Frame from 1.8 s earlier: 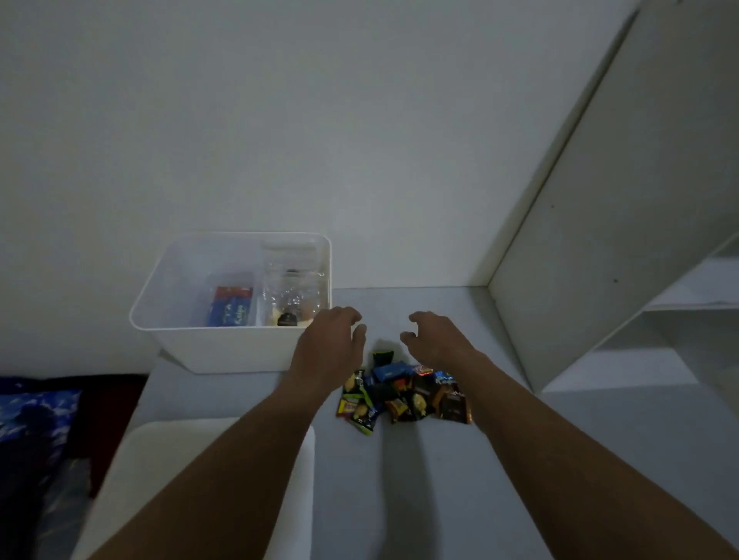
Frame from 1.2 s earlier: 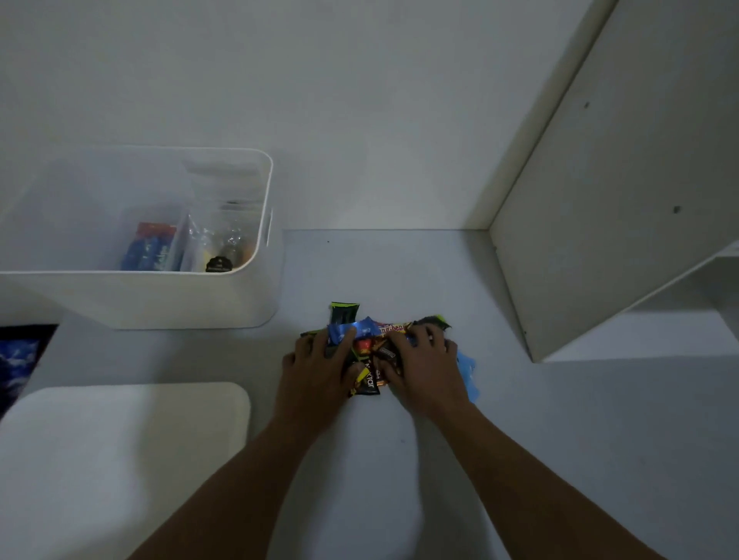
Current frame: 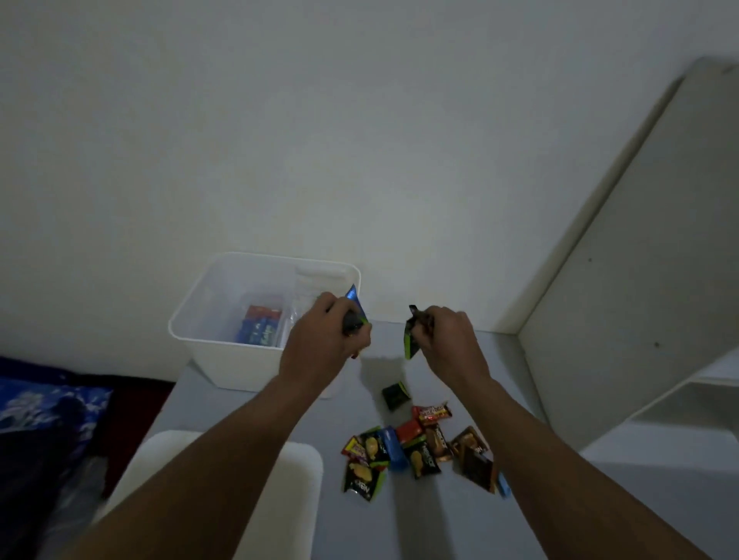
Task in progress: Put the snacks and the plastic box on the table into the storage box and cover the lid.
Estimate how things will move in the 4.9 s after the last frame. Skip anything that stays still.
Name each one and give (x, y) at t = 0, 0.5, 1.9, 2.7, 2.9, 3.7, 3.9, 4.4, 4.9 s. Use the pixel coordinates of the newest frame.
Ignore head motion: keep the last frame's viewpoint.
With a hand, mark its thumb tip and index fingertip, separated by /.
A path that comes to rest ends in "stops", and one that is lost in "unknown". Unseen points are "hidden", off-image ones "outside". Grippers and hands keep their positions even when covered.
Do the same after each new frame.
bunch of blue and dark snack packets: (352, 313) (254, 286) (306, 341) (306, 341) (306, 341) hidden hidden hidden hidden
bunch of black and green snack packets: (417, 328) (292, 317) hidden hidden hidden hidden hidden hidden hidden
bunch of blue, black and yellow snack packets: (372, 460) (372, 460) (382, 455) (384, 436) (387, 409) (257, 279) (273, 285) (309, 335) (309, 335)
bunch of black and brown snack packets: (428, 453) hidden (426, 453) (425, 439) (434, 412) (299, 312) (289, 339) hidden hidden
left hand: (366, 330)/(353, 319) (263, 290)/(252, 289) (383, 430)/(374, 395) (394, 456)/(380, 427) (403, 428)/(386, 399) (262, 280)/(240, 261) (275, 285)/(257, 264) (303, 305)/(291, 290) (370, 379)/(365, 372)
right hand: (419, 326)/(423, 338) (298, 311)/(300, 319) (422, 416)/(437, 388) (426, 425)/(430, 427) (432, 402)/(439, 405) (290, 303)/(297, 307) (311, 299)/(311, 302) (336, 312)/(349, 309) (391, 351)/(407, 341)

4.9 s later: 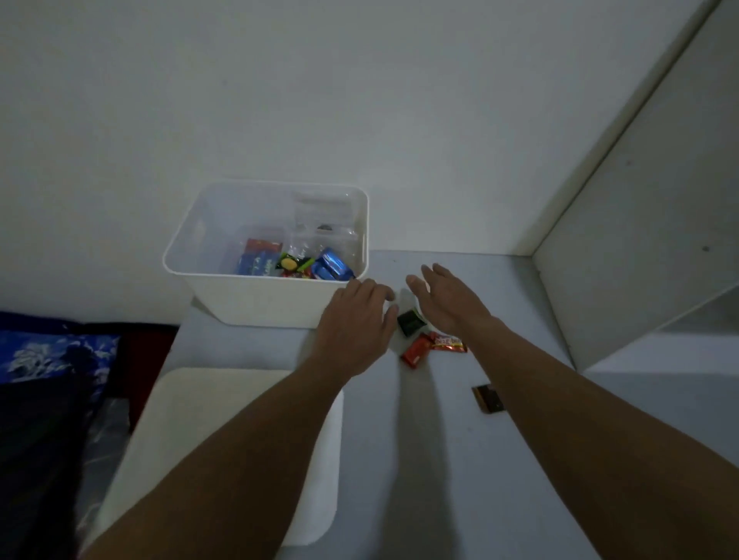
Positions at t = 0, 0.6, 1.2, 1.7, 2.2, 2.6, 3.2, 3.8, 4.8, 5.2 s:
white storage box lid: (219, 453) (219, 453) (219, 453) (219, 453) (219, 453) (219, 453) (219, 453) (219, 453) (202, 434) (200, 320)
bunch of red and dark green snack packets: (426, 339) (448, 347) (453, 323) (437, 338) (336, 187) (280, 174) (329, 259) (329, 259) (329, 259) hidden
bunch of brown and light blue snack packets: (488, 398) (501, 384) (504, 369) (486, 376) (395, 223) (327, 259) hidden hidden hidden hidden
left hand: (394, 306)/(387, 300) (453, 359)/(439, 343) (453, 334)/(435, 323) (439, 346)/(419, 338) (338, 199)/(314, 198) (279, 183)/(261, 185) (325, 229)/(328, 223) (203, 360)/(185, 340) (87, 409)/(98, 417) (79, 303)/(94, 285)
right hand: (412, 277)/(426, 267) (485, 388)/(499, 365) (500, 371)/(502, 359) (482, 374)/(493, 374) (387, 217)/(395, 226) (324, 215)/(333, 219) (355, 231)/(365, 236) (318, 336)/(352, 300) (303, 428)/(342, 398) (323, 321)/(335, 316)

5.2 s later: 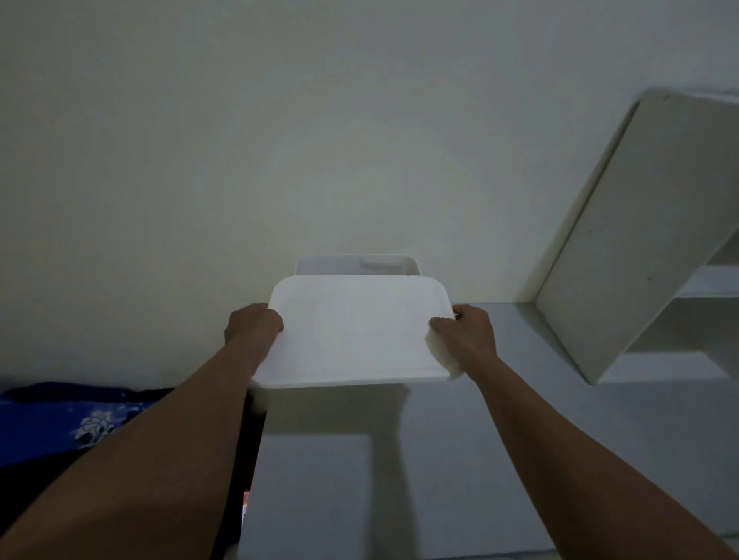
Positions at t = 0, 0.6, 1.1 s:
white storage box lid: (358, 329) (357, 286) (359, 285)
left hand: (277, 325)/(276, 316) (306, 277)/(296, 277) (313, 275)/(297, 274)
right hand: (437, 323)/(439, 323) (411, 280)/(425, 282) (413, 280)/(417, 283)

